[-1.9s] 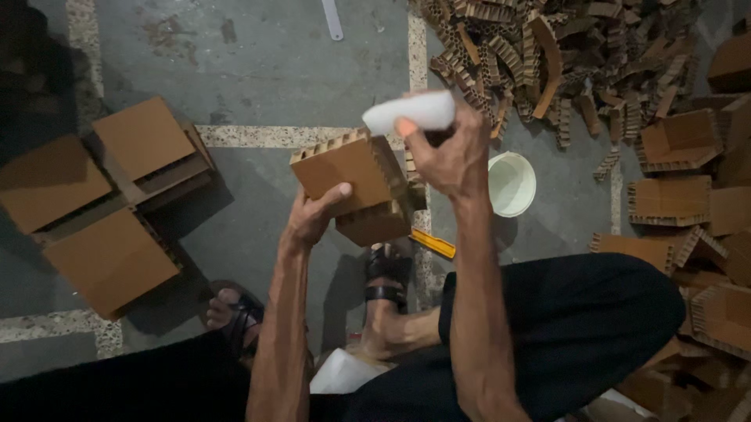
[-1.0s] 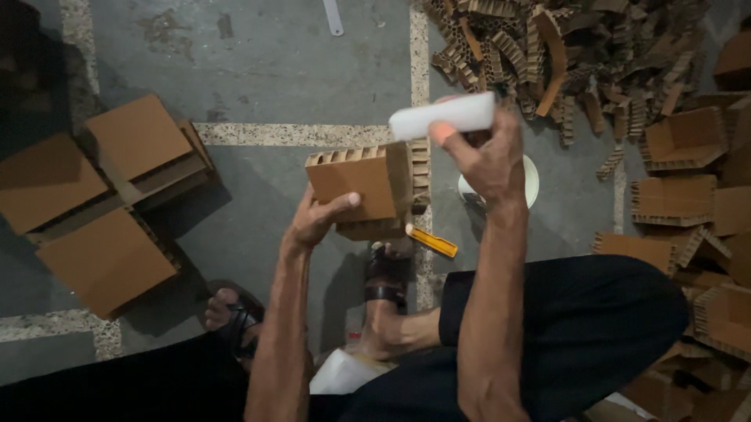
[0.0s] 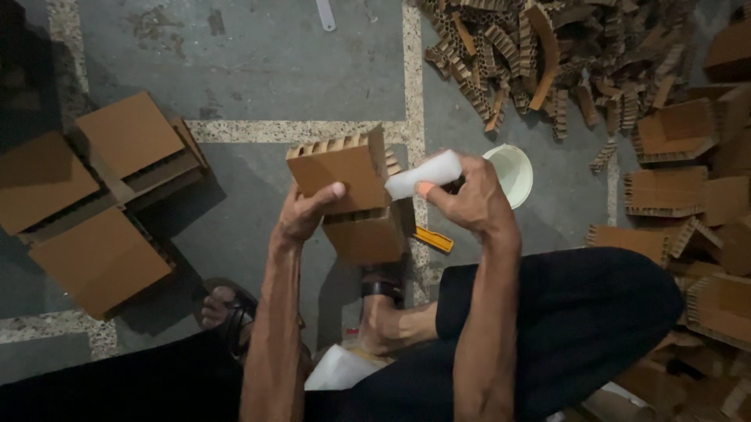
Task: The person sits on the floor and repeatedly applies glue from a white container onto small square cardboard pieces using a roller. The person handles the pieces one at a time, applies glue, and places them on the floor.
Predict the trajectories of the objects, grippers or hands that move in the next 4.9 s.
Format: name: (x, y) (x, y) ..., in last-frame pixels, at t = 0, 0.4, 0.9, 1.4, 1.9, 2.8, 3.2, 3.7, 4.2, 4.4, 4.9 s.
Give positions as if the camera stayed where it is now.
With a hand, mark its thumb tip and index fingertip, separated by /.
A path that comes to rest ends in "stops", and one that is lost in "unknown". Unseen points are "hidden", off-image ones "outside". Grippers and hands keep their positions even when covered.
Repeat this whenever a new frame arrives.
white foam glue applicator: (424, 175) (496, 166) (535, 183) (511, 180) (514, 198) (343, 197) (326, 160) (345, 197) (330, 152) (331, 157) (314, 104)
three-panel honeycomb cardboard piece: (350, 192) (347, 191) (300, 120) (308, 135) (327, 153) (319, 157) (318, 157) (318, 155) (331, 169) (332, 171) (328, 178)
left hand: (338, 190)/(342, 168) (297, 159)/(325, 149) (251, 166)/(270, 138) (283, 170)/(294, 149) (305, 200)/(302, 197) (302, 209)/(283, 213) (302, 208)/(281, 211) (299, 208)/(279, 210) (309, 218)/(295, 219) stops
right hand: (420, 186)/(427, 170) (490, 178)/(497, 157) (536, 180)/(546, 177) (507, 182)/(524, 185) (525, 188)/(524, 203) (337, 201)/(345, 188) (322, 162)/(327, 155) (343, 199)/(354, 201) (322, 155)/(329, 147) (326, 158)/(332, 152) (309, 104)/(312, 103)

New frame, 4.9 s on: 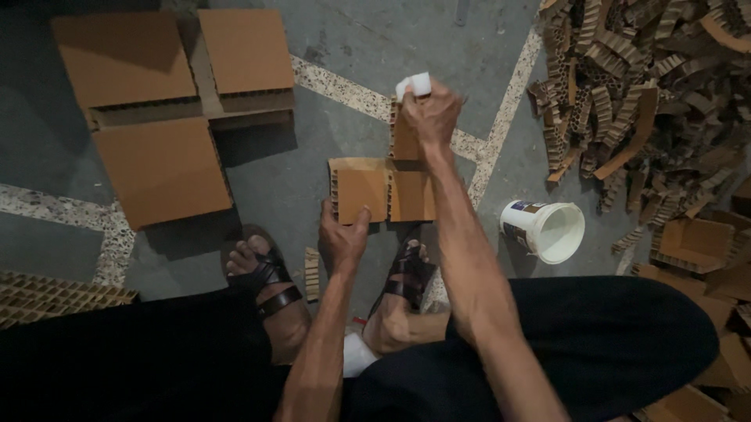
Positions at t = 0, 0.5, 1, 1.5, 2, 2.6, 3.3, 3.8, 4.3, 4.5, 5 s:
white foam glue applicator: (413, 86) (410, 124) (525, 177) (476, 206) (598, 263) (572, 254) (514, 220) (435, 207) (427, 151) (427, 171) (437, 211)
three-panel honeycomb cardboard piece: (390, 168) (397, 163) (400, 162) (385, 150) stops
left hand: (363, 208)/(344, 200) (366, 208)/(344, 197) (361, 153)/(361, 115) (390, 228)/(392, 204) (378, 234)/(392, 209) (380, 229)/(393, 210) (379, 232)/(388, 207) stops
right hand: (409, 83)/(411, 83) (406, 129)/(416, 130) (517, 176)/(520, 181) (469, 207)/(485, 204) (589, 256)/(602, 263) (567, 249)/(577, 265) (516, 222)/(512, 226) (428, 208)/(439, 198) (422, 150)/(430, 148) (423, 175)/(428, 168) (433, 214)/(437, 209)

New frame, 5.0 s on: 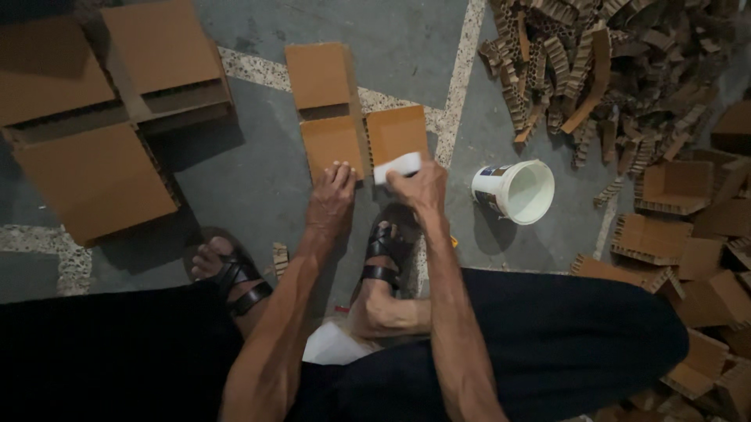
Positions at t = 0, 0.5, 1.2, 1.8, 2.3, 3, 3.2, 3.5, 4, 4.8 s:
white foam glue applicator: (398, 168) (407, 166) (554, 177) (537, 198) (516, 188) (523, 193) (480, 171) (402, 164) (398, 193) (406, 195)
three-panel honeycomb cardboard piece: (346, 120) (349, 114) (435, 66) stops
three-panel honeycomb cardboard piece: hidden hidden hidden hidden (325, 170) (338, 171) (333, 163) (322, 148) (307, 127) (316, 129)
left hand: (349, 194)/(352, 170) (341, 195)/(340, 159) (236, 66)/outside (239, 67)/(193, 9) (324, 148)/(285, 129) (298, 146)/(283, 142) (292, 134)/(289, 145) (292, 127)/(284, 127) (256, 115)/(257, 106) (268, 121)/(281, 128)
right hand: (394, 170)/(399, 166) (402, 170)/(413, 171) (539, 177)/(552, 179) (529, 195)/(548, 200) (508, 194)/(519, 200) (544, 186)/(532, 189) (493, 175)/(489, 167) (398, 171)/(415, 145) (395, 201)/(399, 185) (409, 207)/(408, 198)

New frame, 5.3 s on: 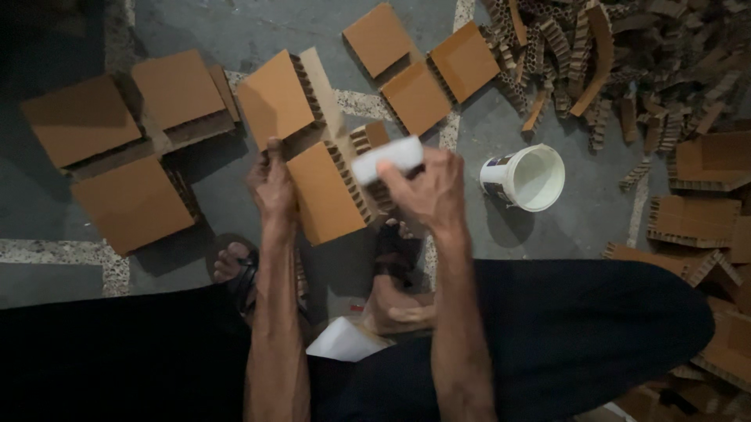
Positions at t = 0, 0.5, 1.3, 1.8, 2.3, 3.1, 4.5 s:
white foam glue applicator: (387, 159) (401, 197) (498, 169) (543, 175) (566, 178) (429, 144) (434, 99)
three-panel honeycomb cardboard piece: (315, 147) (315, 144) (326, 139) (335, 148) (329, 153) (352, 153) (360, 166)
left hand: (276, 142)/(290, 147) (271, 139)/(286, 140) (281, 130)/(282, 121) (300, 135)/(287, 110) (309, 138)/(287, 106) (329, 137)/(315, 106) (328, 143)/(334, 122)
right hand: (383, 162)/(387, 154) (405, 204)/(409, 198) (491, 181)/(504, 177) (535, 181)/(551, 181) (566, 174)/(562, 182) (427, 150)/(442, 131) (434, 113)/(440, 104)

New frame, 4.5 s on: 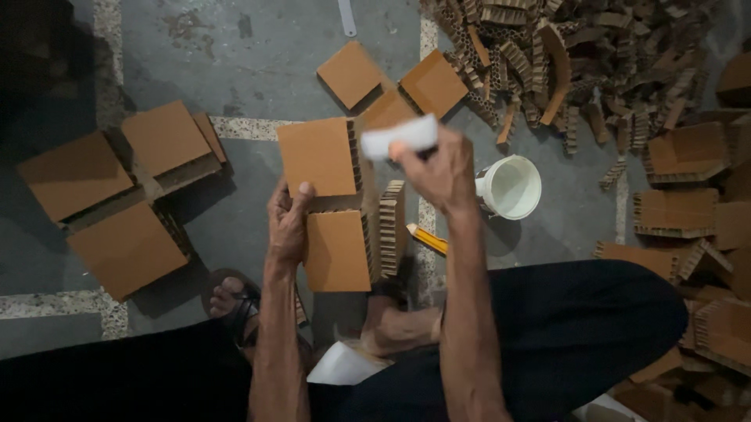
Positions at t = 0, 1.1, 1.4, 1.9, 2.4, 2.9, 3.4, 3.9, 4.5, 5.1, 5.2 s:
white foam glue applicator: (399, 137) (406, 140) (414, 119) (416, 144) (363, 194) (453, 179) (517, 195) (524, 187) (483, 172) (386, 113) (386, 106)
three-panel honeycomb cardboard piece: (340, 204) (343, 206) (339, 211) (342, 216) (306, 207) (287, 189) (302, 169) (306, 175) (320, 150) (327, 155) (327, 154)
left hand: (308, 186)/(312, 166) (312, 188)/(315, 164) (310, 190)/(313, 168) (317, 197)/(322, 178) (277, 188)/(280, 165) (235, 178)/(250, 158) (234, 189)/(251, 170) (248, 190)/(264, 169) (286, 185)/(303, 166) (314, 188)/(315, 169) (314, 189)/(313, 169)
right hand: (399, 149)/(406, 141) (402, 152)/(411, 145) (407, 131)/(415, 126) (410, 156)/(419, 147) (364, 203)/(375, 193) (452, 188)/(460, 184) (509, 198)/(528, 203) (521, 183)/(531, 199) (490, 173)/(488, 174) (380, 115)/(392, 115) (381, 110)/(393, 109)

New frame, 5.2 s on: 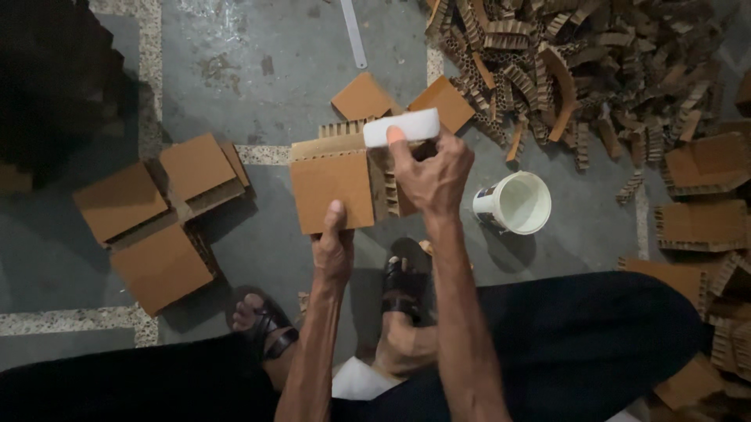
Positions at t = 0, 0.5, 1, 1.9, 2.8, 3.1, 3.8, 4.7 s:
white foam glue applicator: (401, 128) (400, 187) (391, 213) (374, 204) (548, 182) (543, 188) (541, 171) (356, 225)
three-panel honeycomb cardboard piece: (346, 173) (344, 170) (333, 172) (320, 170) (318, 204) (329, 198) stops
left hand: (334, 207)/(333, 187) (313, 202)/(323, 184) (299, 202)/(314, 182) (292, 204)/(304, 184) (310, 252)/(284, 264) (321, 247)/(299, 257) (326, 245)/(305, 258) (324, 246)/(306, 259)
right hand: (397, 133)/(408, 131) (398, 196)/(406, 193) (386, 216)/(407, 217) (366, 212)/(376, 206) (548, 186)/(563, 187) (546, 190)/(565, 194) (558, 157)/(563, 163) (356, 229)/(360, 214)

